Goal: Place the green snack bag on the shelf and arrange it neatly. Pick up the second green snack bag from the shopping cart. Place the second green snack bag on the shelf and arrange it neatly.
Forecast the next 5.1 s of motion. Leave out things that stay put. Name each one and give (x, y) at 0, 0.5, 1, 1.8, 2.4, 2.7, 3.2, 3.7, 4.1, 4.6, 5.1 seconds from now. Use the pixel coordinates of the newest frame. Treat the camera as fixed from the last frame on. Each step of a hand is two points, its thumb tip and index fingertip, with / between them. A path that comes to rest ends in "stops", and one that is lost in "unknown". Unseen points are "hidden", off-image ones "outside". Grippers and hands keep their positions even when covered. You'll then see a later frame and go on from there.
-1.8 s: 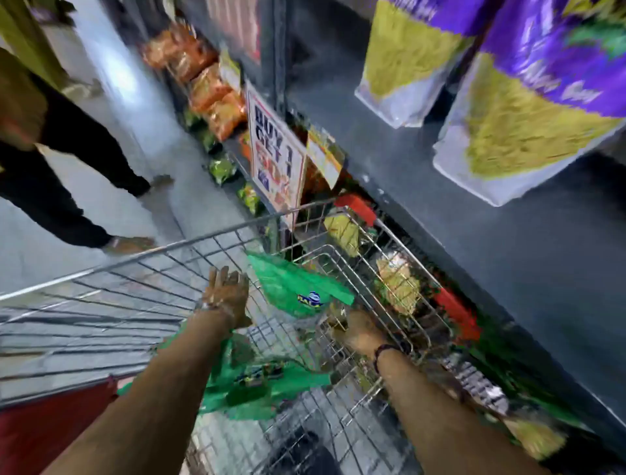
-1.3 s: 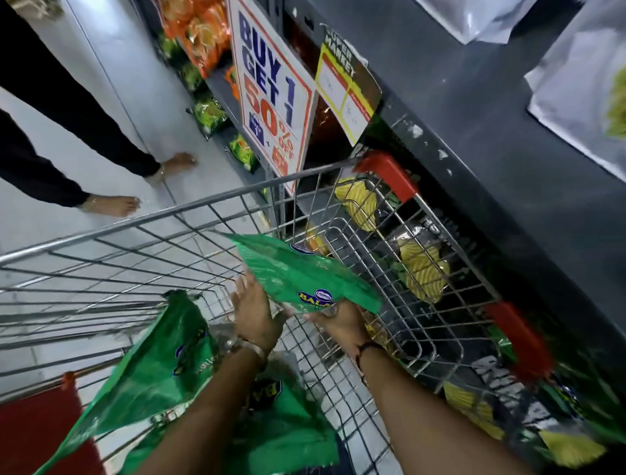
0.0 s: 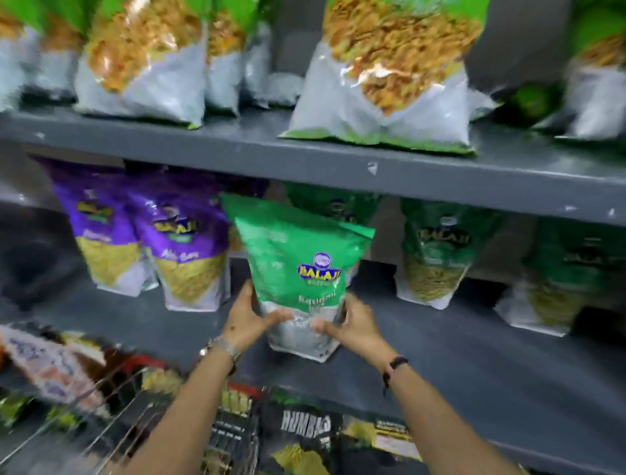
green Balaji snack bag: outside outside outside outside outside outside (181, 370) (443, 306) (456, 310) (438, 296) (439, 289)
left hand: (301, 313)/(270, 281) (257, 292)/(274, 301) (288, 337)/(283, 300) outside outside outside (185, 453)/(144, 402) (418, 353)/(397, 307) (409, 330)/(402, 322) (410, 350)/(403, 315) (402, 341)/(378, 302)
right hand: (306, 325)/(324, 301) (330, 326)/(339, 301) (323, 330)/(346, 283) (200, 467)/(193, 435) outside outside (224, 422)/(224, 383) (448, 364)/(456, 324) (484, 350)/(478, 334) (450, 362)/(475, 327) (430, 352)/(483, 315)

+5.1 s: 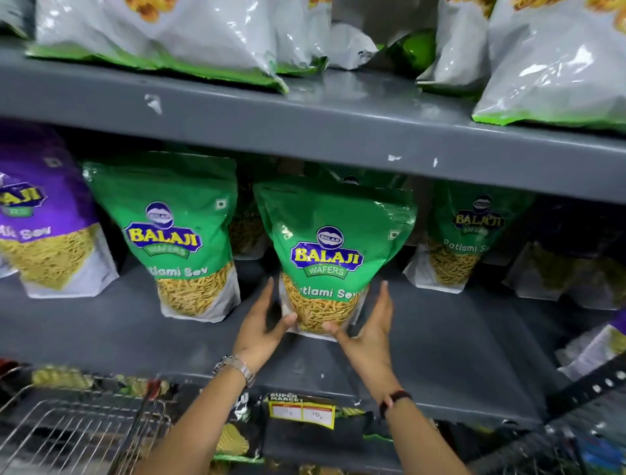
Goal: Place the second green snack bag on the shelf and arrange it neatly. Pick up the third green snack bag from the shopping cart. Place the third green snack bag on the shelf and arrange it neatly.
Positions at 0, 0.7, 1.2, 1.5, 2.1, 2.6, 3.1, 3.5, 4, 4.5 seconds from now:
green Balaji snack bag: outside outside outside outside (129, 363) (484, 305) (482, 300) (450, 301) (444, 282) (480, 287)
left hand: (297, 313)/(275, 274) outside outside outside outside/(101, 412) (441, 358)/(401, 293) (418, 324)/(418, 318) (447, 358)/(415, 304) (397, 313)/(393, 295) (464, 358)/(428, 315)
right hand: (322, 321)/(377, 280) outside outside outside outside/(177, 402) (456, 372)/(485, 330) (510, 347)/(488, 328) (469, 368)/(467, 352) (436, 353)/(474, 314) (463, 362)/(499, 327)

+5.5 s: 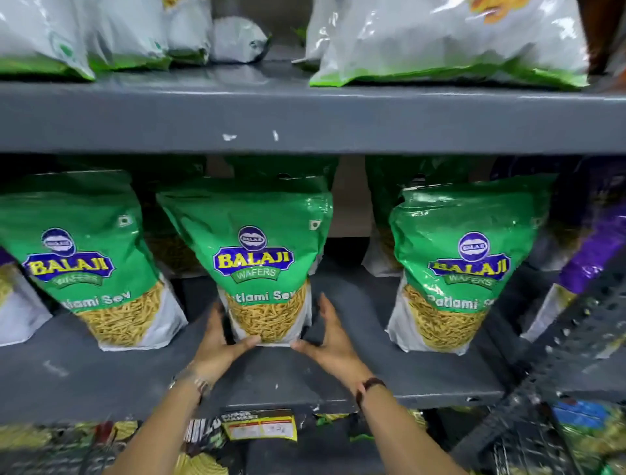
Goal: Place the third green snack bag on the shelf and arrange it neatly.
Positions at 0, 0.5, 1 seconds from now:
green Balaji snack bag: (258, 260) (286, 272) (305, 270)
left hand: (263, 338)/(229, 294) (286, 354)/(255, 309) (127, 352)/(57, 352)
right hand: (287, 344)/(314, 297) (304, 352)/(326, 309) (193, 377)/(199, 343)

